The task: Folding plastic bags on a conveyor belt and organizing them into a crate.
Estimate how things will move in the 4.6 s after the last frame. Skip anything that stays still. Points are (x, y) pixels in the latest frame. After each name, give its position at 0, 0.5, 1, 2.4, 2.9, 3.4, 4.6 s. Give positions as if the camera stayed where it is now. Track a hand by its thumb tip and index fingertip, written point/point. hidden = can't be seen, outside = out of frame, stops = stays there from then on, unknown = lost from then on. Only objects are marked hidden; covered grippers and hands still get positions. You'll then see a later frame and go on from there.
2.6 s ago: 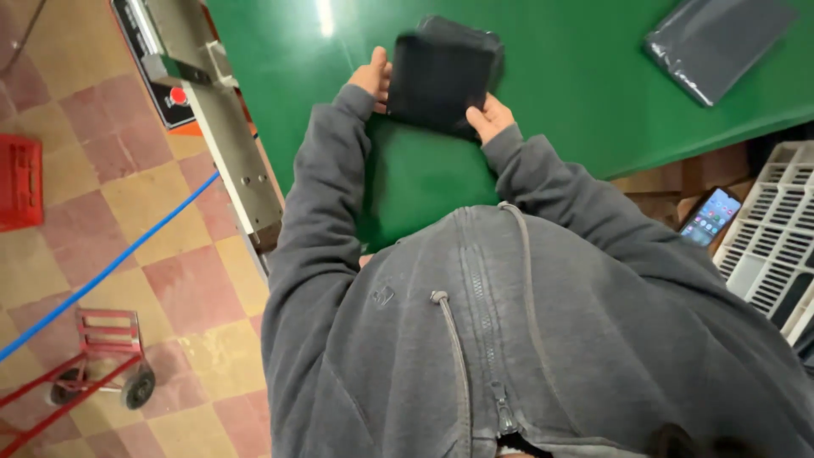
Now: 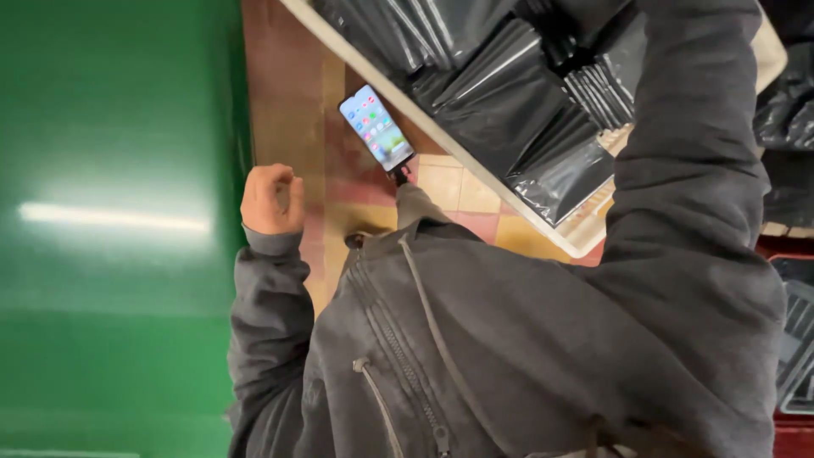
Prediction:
black plastic bag: hidden hidden hidden (117, 178) (64, 195) (107, 192) (153, 185)
left hand: (296, 178)/(287, 170) (278, 231)/(267, 229) (278, 273)/(251, 269) (97, 233)/(108, 238) (84, 237)/(67, 252) (83, 263)/(96, 212) (151, 210)/(162, 215)

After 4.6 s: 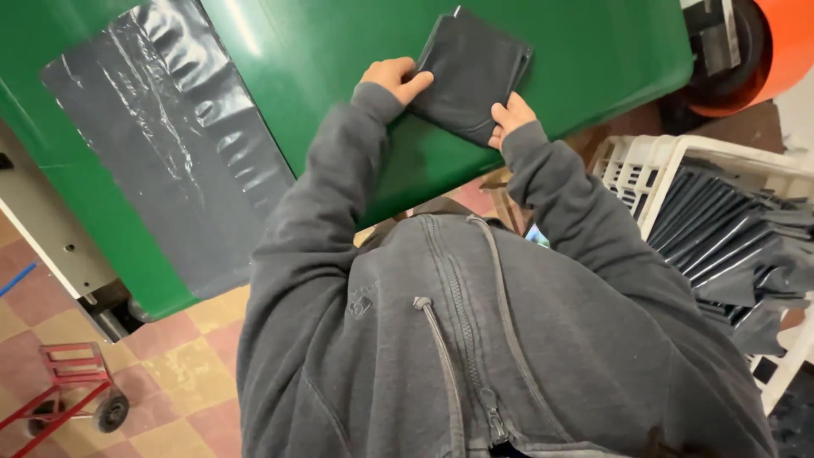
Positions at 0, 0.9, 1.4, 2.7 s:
black plastic bag: (172, 146) (172, 146) (210, 244) (221, 126)
left hand: (432, 76)/(417, 79) (240, 280)/(243, 284) (210, 302)/(212, 309) (119, 124)/(181, 104)
right hand: (494, 106)/(490, 93) (374, 232)/(373, 218) (340, 244)/(342, 235) unknown

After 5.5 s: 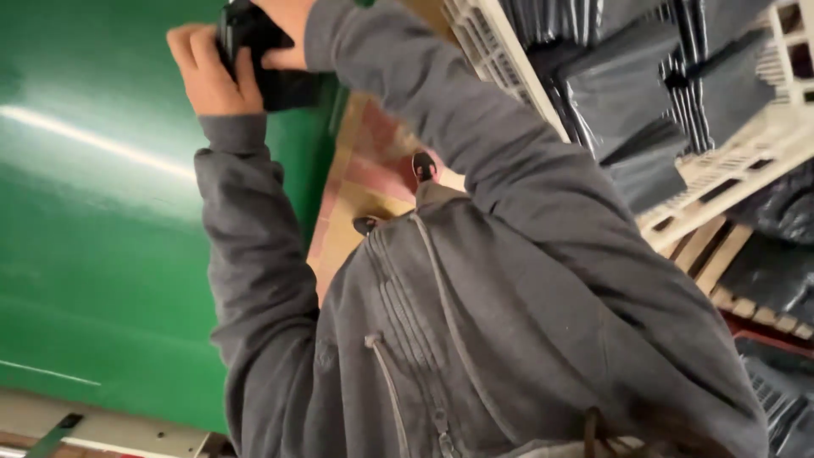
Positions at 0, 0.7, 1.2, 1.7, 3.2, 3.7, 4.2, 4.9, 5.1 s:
black plastic bag: hidden hidden hidden hidden (193, 56) (209, 53) (186, 49) (209, 93) (243, 86)
left hand: (240, 55)/(215, 35) (476, 61)/(476, 27) (403, 98)/(400, 79) (344, 162)/(314, 146) (93, 112)/(85, 111) (104, 96)/(84, 108) (114, 119)/(148, 80) (252, 173)/(236, 166) (283, 147)/(278, 144)

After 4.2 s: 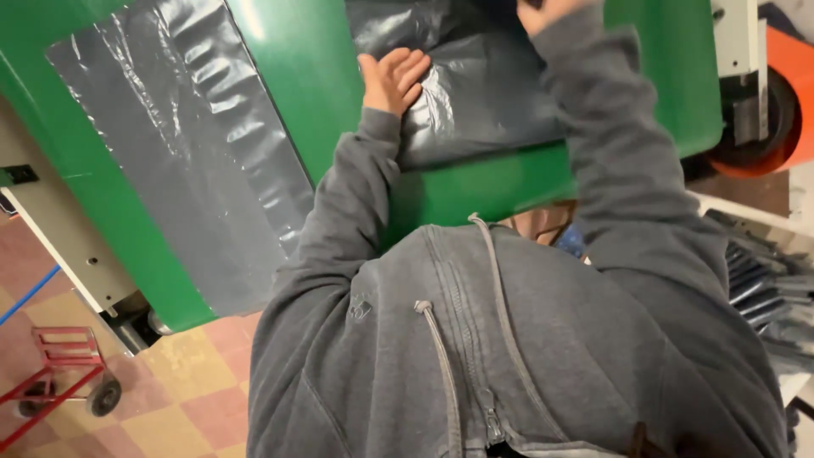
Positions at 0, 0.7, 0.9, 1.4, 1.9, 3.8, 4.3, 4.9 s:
black plastic bag: (464, 79) (461, 143) (484, 163) (500, 137) (513, 141) stops
black plastic bag: (184, 153) (184, 153) (184, 153) (184, 153) (184, 153) (241, 128) (243, 165) (291, 172)
left hand: (368, 55)/(409, 50) (410, 195)/(408, 182) (448, 206)/(445, 198) (465, 125)/(447, 122) (334, 266)/(310, 250) (144, 127)/(185, 111) (131, 188)/(143, 164) (252, 214)/(261, 220)

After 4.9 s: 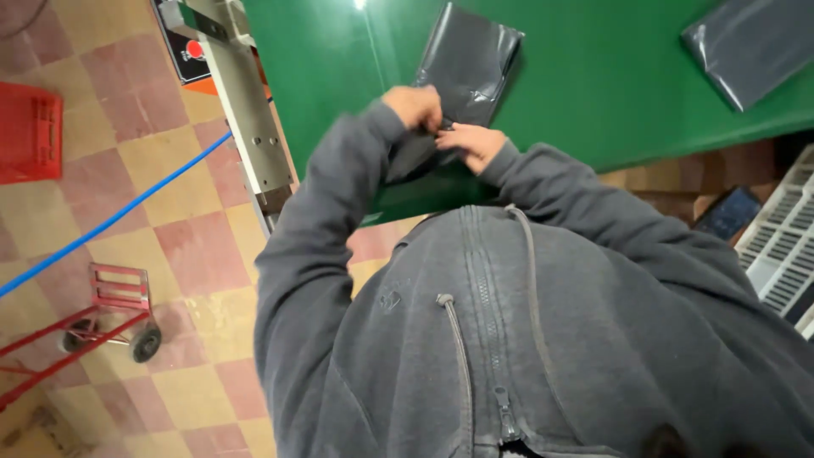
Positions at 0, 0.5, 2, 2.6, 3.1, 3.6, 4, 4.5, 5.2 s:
black plastic bag: (753, 45) (753, 45) outside outside (808, 407) hidden hidden hidden hidden
black plastic bag: (458, 83) (476, 68) outside outside outside hidden hidden hidden hidden
black plastic bag: hidden hidden hidden hidden hidden hidden (709, 95) (714, 48) outside
left hand: (430, 108)/(430, 121) (447, 47)/(427, 39) outside outside (746, 191)/(763, 183) (636, 183)/(649, 152) (628, 170)/(662, 123) (719, 142)/(752, 119) outside
right hand: (456, 155)/(438, 143) (489, 83)/(487, 91) outside unknown

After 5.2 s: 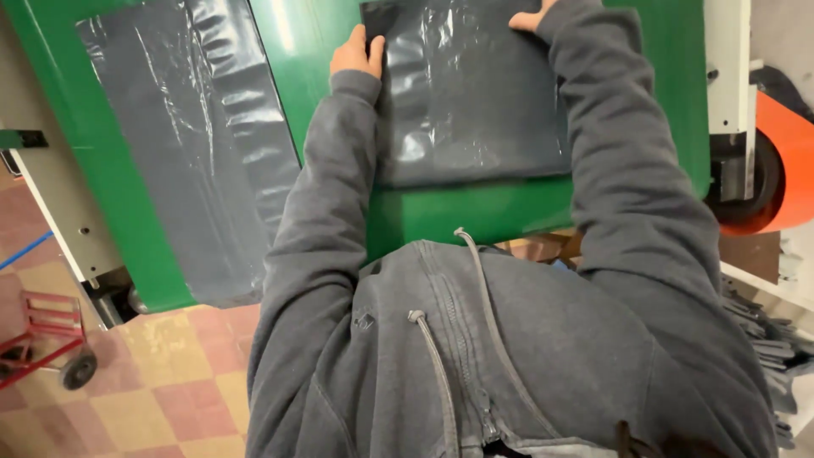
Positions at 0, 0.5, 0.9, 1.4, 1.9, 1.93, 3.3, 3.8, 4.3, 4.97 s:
black plastic bag: (468, 92) (469, 124) (475, 155) (480, 168) (503, 149) (502, 150) (460, 174) stops
black plastic bag: (197, 140) (197, 140) (197, 140) (197, 140) (197, 140) (197, 140) (271, 179) (275, 118) (307, 113) (260, 146)
left hand: (382, 36)/(366, 31) (357, 89)/(409, 91) (394, 158)/(375, 130) (448, 218)/(439, 210) (468, 132)/(447, 127) (469, 131)/(448, 124) (86, 252)/(122, 237) (153, 117)/(133, 104) (164, 97)/(214, 86) (192, 217)/(178, 199)

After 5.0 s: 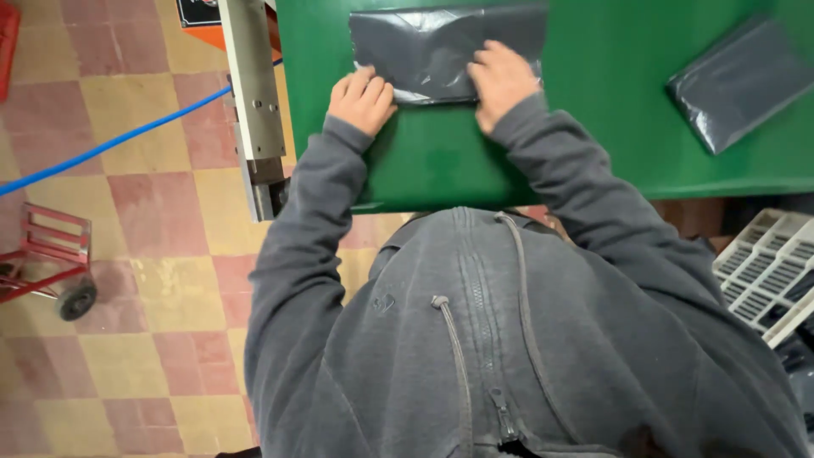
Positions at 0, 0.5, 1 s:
black plastic bag: (445, 53) (487, 80) (619, 86)
left hand: (389, 106)/(386, 81) (444, 51)/(428, 72) (591, 73)/(581, 58)
right hand: (486, 100)/(475, 68) (504, 106)/(506, 94) (632, 89)/(655, 77)

